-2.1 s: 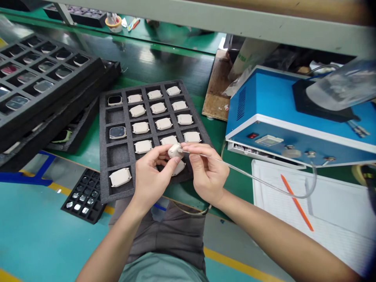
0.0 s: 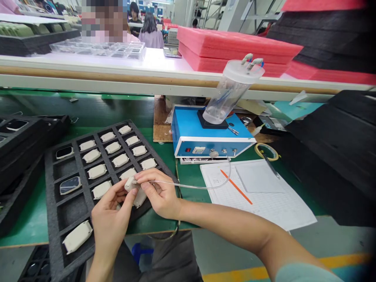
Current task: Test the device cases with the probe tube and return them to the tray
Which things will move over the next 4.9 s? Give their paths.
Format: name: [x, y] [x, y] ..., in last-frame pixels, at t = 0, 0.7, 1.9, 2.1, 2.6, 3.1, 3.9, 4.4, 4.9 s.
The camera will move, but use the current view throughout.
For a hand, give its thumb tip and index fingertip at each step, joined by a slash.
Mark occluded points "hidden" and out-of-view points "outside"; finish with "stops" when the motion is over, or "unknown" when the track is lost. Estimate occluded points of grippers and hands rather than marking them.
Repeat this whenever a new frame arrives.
clear probe tube: [193, 187] [192, 188] [192, 190] [192, 188] [192, 187] [192, 188] [192, 188] [193, 187] [194, 204]
beige smartwatch case: [130, 183] [131, 184] [132, 184] [132, 184] [131, 183] [131, 183] [131, 184] [132, 183] [82, 199]
left hand: [138, 188]/[130, 179] [137, 190]/[131, 180] [137, 190]/[132, 181] [137, 190]/[131, 180] [137, 189]/[129, 179] [137, 189]/[129, 179] [138, 188]/[130, 179] [137, 189]/[129, 179] [82, 207]/[92, 194]
right hand: [142, 183]/[137, 186] [143, 183]/[137, 186] [143, 185]/[136, 187] [143, 183]/[137, 186] [142, 183]/[137, 187] [142, 182]/[137, 187] [142, 182]/[137, 187] [142, 182]/[137, 187] [148, 191]/[141, 192]

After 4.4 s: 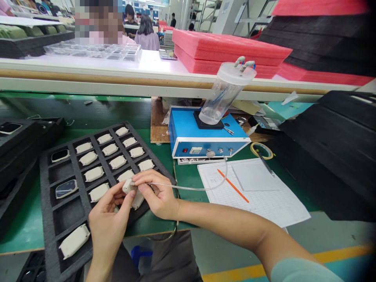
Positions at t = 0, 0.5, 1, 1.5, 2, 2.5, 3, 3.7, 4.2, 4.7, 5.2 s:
clear probe tube: [189, 188] [190, 205] [192, 201] [192, 197] [186, 196] [184, 195] [183, 195] [184, 195] [186, 189] stops
beige smartwatch case: [129, 186] [77, 204] [70, 218] stops
beige smartwatch case: [66, 188] [61, 196] [56, 203] [119, 193] [118, 195] [119, 195] [119, 196] [121, 194] [123, 189] stops
left hand: [133, 191]/[126, 182] [77, 212]/[87, 198] [66, 200]/[65, 198] [129, 196]/[121, 188] [130, 196]/[120, 195] [130, 197]/[121, 196] [131, 196]/[122, 195] [131, 196]/[123, 195] [129, 193]/[119, 191] stops
right hand: [139, 185]/[133, 189] [144, 193]/[138, 195] [144, 193]/[138, 194] [144, 190]/[137, 191] [144, 190]/[137, 191] [144, 189]/[137, 191] [144, 189]/[138, 191] [143, 189]/[137, 192] [139, 185]/[135, 188] stops

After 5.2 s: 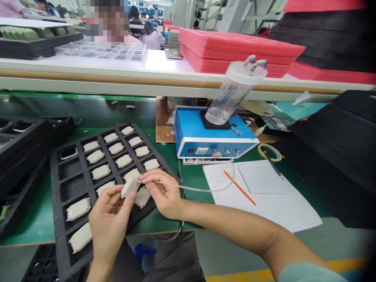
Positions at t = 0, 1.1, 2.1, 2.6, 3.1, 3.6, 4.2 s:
clear probe tube: [196, 190] [196, 190] [197, 190] [200, 203] [200, 200] [199, 197] [195, 195]
beige smartwatch case: [130, 187] [131, 187] [132, 186] [69, 196] [75, 189] stops
beige smartwatch case: [69, 153] [69, 153] [69, 153] [69, 153] [71, 160] [136, 189] [140, 188]
left hand: [137, 192]/[124, 188] [136, 192]/[124, 188] [136, 191]/[125, 187] [71, 201]/[73, 192] [63, 154]/[62, 166] [132, 197]/[130, 189] [140, 195]/[136, 189]
right hand: [146, 183]/[140, 186] [147, 184]/[140, 186] [147, 183]/[141, 185] [150, 192]/[144, 194] [152, 190]/[146, 190] [152, 186]/[145, 187] [149, 187]/[142, 189]

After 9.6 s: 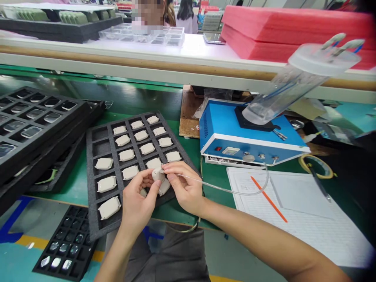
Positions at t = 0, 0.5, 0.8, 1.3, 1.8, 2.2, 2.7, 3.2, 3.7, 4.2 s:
clear probe tube: [223, 190] [224, 190] [221, 186] [222, 186] [219, 183] [217, 182] stops
beige smartwatch case: [158, 174] [158, 173] [156, 173] [155, 172] [153, 171] stops
left hand: [159, 180]/[157, 173] [159, 180]/[156, 173] [159, 178]/[154, 171] [160, 178]/[153, 170] [161, 177]/[152, 168] stops
right hand: [170, 174]/[163, 175] [170, 174]/[163, 175] [169, 171]/[163, 173] [169, 170]/[162, 173] [168, 168]/[163, 171] [169, 166]/[163, 168] [165, 166]/[160, 167] [165, 166]/[161, 168] [168, 167]/[162, 169] [165, 167]/[161, 169]

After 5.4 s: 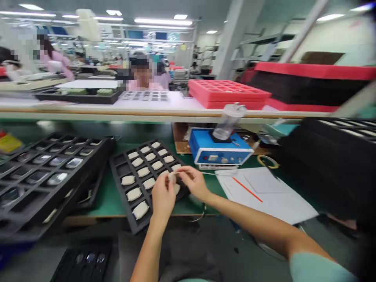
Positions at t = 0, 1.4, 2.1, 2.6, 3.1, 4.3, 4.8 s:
clear probe tube: [211, 174] [235, 207] [213, 168] [210, 171] stops
beige smartwatch case: [172, 178] [126, 173] stops
beige smartwatch case: [57, 179] [58, 182] [171, 166] [173, 165] stops
left hand: [170, 181]/[172, 176] [58, 184]/[62, 179] [172, 175]/[165, 172] [176, 177]/[167, 174] stops
right hand: [179, 173]/[176, 173] [203, 203]/[199, 202] [185, 168]/[182, 168] stops

